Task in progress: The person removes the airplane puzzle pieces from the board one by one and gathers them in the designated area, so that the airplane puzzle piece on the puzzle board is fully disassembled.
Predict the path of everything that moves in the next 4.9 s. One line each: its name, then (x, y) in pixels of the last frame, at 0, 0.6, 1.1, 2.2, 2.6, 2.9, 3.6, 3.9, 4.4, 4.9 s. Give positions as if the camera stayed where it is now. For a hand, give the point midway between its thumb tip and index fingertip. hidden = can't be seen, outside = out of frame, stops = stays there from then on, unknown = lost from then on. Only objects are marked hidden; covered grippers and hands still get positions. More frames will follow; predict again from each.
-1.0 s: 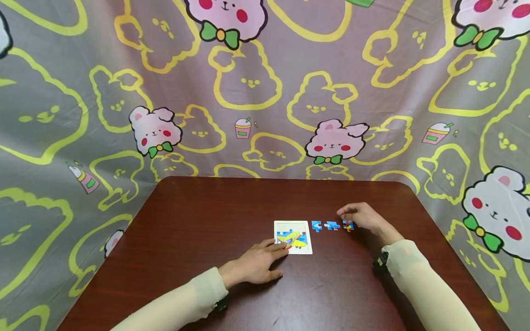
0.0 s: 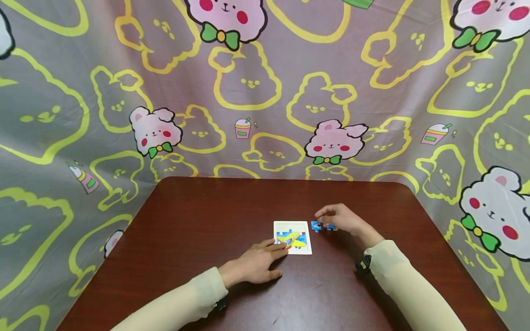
right hand: (318, 219) (305, 223) (293, 227) (284, 231) stops

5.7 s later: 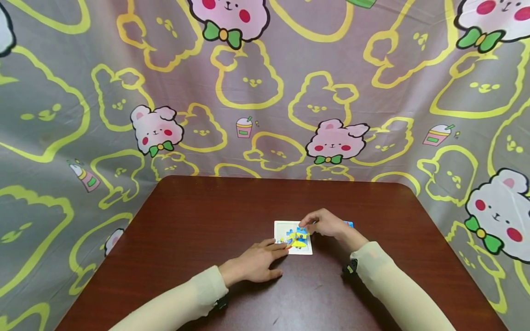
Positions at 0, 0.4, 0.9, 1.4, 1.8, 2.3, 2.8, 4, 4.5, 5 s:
blue and yellow edge puzzle piece: (301, 232) (310, 233) (318, 235) (320, 238) stops
right hand: (304, 229) (311, 229) (319, 230) (320, 234) (320, 234) (315, 232) (306, 229) (293, 230) stops

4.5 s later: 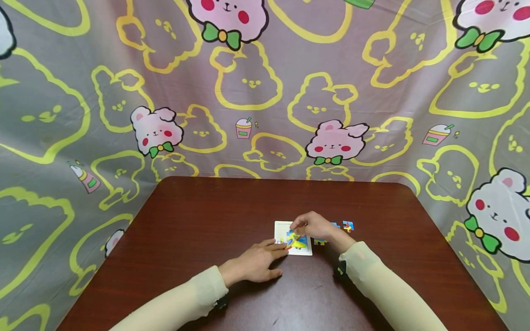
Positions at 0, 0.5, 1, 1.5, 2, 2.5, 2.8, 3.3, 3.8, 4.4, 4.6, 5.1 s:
mostly yellow puzzle piece with blue corners: (292, 236) (292, 235) (292, 235) (292, 235) (292, 235) (295, 233) (301, 232) (314, 232) (324, 235) (333, 237) stops
right hand: (293, 232) (293, 231) (291, 231) (292, 231) (292, 233) (296, 230) (302, 228) (314, 227) (327, 228) (334, 231) stops

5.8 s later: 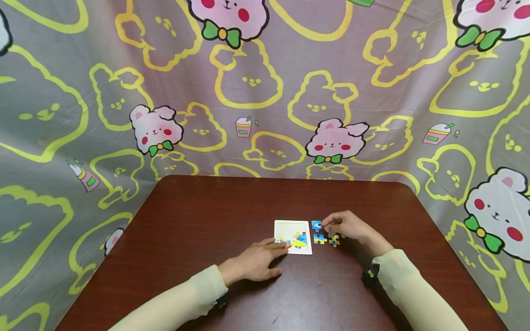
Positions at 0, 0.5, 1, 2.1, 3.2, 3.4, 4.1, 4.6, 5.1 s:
right hand: (324, 228) (315, 229) (307, 231) (302, 232) (302, 233) (303, 232) (306, 231) (311, 231) (314, 231)

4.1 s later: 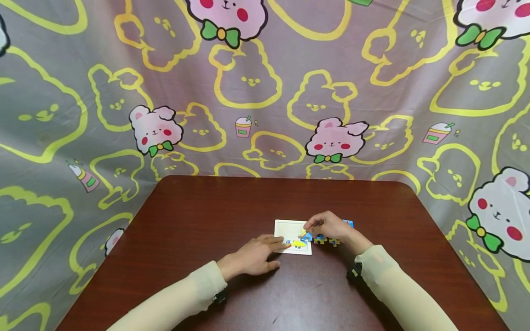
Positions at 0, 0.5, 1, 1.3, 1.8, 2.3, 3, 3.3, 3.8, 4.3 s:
mostly blue puzzle piece with yellow corner: (306, 235) (310, 235) (312, 236) (315, 235) (323, 236) (334, 237) (348, 236) stops
left hand: (283, 255) (277, 247) (275, 242) stops
right hand: (306, 231) (310, 230) (314, 230) (316, 231) (325, 231) (336, 232) (350, 233) (350, 233) (351, 233) (340, 229)

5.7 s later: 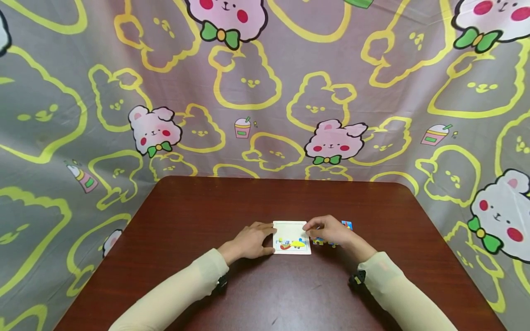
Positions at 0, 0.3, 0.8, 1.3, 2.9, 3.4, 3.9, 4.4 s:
right hand: (306, 233) (298, 235) (290, 238) (286, 240) stops

